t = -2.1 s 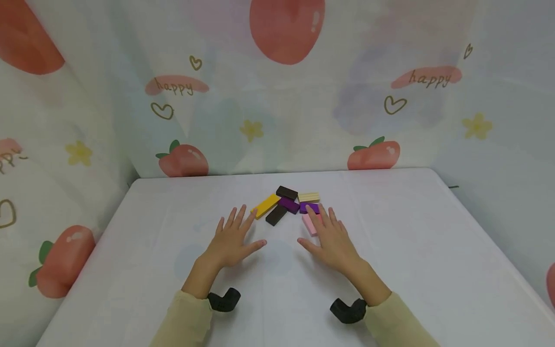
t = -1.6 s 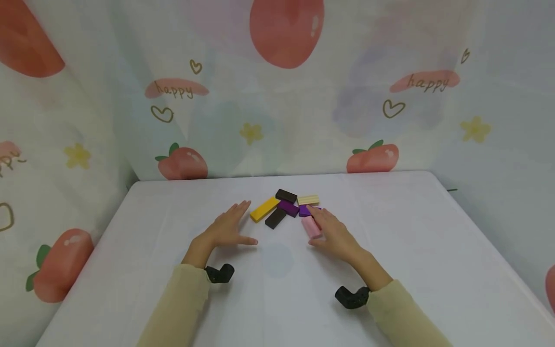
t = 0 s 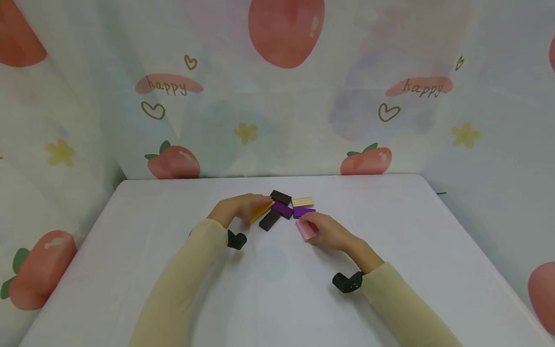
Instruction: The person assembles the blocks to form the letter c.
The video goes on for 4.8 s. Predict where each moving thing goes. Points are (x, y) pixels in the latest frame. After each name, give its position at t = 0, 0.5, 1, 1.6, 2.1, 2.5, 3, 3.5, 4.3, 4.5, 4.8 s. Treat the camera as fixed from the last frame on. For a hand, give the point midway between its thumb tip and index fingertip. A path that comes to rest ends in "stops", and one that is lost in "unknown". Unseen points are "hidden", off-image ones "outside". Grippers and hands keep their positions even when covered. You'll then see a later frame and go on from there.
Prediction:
long yellow block: (261, 212) (259, 215) (249, 229) (241, 260) (240, 270) stops
light pink block: (306, 229) (305, 230) (304, 234) (301, 244) (302, 250) (302, 256) (304, 264) (296, 275) (277, 291) (271, 294) (260, 300)
left hand: (271, 214) (270, 216) (262, 230) (257, 259) (256, 269) (256, 270) (254, 274) (254, 273) (251, 270) stops
right hand: (313, 230) (313, 231) (310, 235) (308, 247) (309, 252) (310, 258) (311, 266) (307, 278) (288, 296) (281, 301) (270, 307)

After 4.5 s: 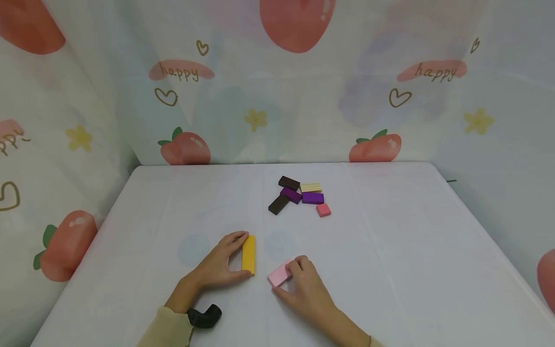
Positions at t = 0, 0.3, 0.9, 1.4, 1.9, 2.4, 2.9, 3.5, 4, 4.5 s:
light pink block: (280, 274) (270, 279) (268, 278) (268, 281) (263, 286) (261, 287) (259, 287) (260, 283) stops
right hand: (290, 281) (279, 286) (280, 276) (280, 281) (276, 291) (270, 290) (267, 289) (269, 284) stops

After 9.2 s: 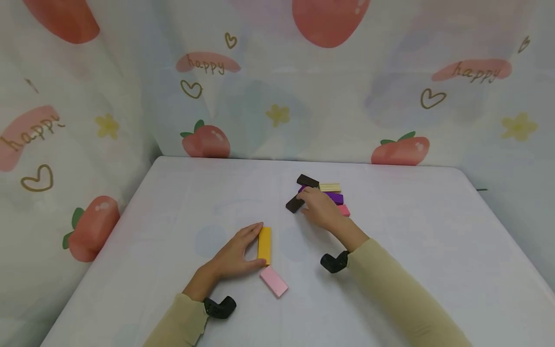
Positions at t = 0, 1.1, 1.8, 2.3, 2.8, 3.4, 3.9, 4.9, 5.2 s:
dark brown block: (296, 202) (282, 212) (276, 218) (275, 219) stops
right hand: (309, 204) (292, 214) (287, 220) (285, 220) stops

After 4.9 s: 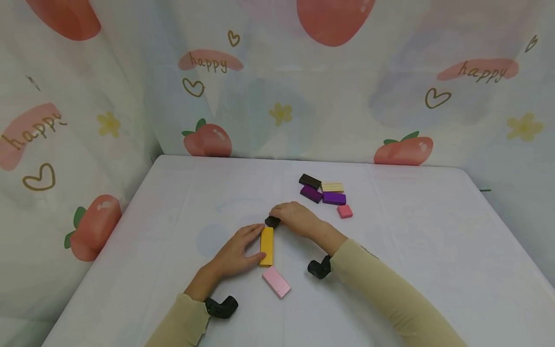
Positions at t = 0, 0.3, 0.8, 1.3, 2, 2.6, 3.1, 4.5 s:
dark purple block: (311, 194) (311, 194) (311, 194) (311, 194) (310, 193) (308, 194) (303, 203) hidden
right hand: (285, 218) (284, 218) (285, 217) (294, 213) (321, 200) (319, 195) (314, 205) unknown

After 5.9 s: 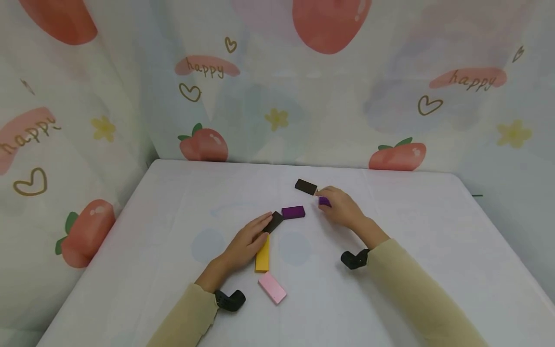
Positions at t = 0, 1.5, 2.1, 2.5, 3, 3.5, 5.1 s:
bright violet block: (327, 202) (314, 233) (308, 263) (304, 278) (299, 290) (298, 294) (298, 301)
left hand: (280, 225) (284, 291) stops
right hand: (327, 201) (327, 234) (322, 267) (317, 282) (312, 293) (308, 296) (307, 304)

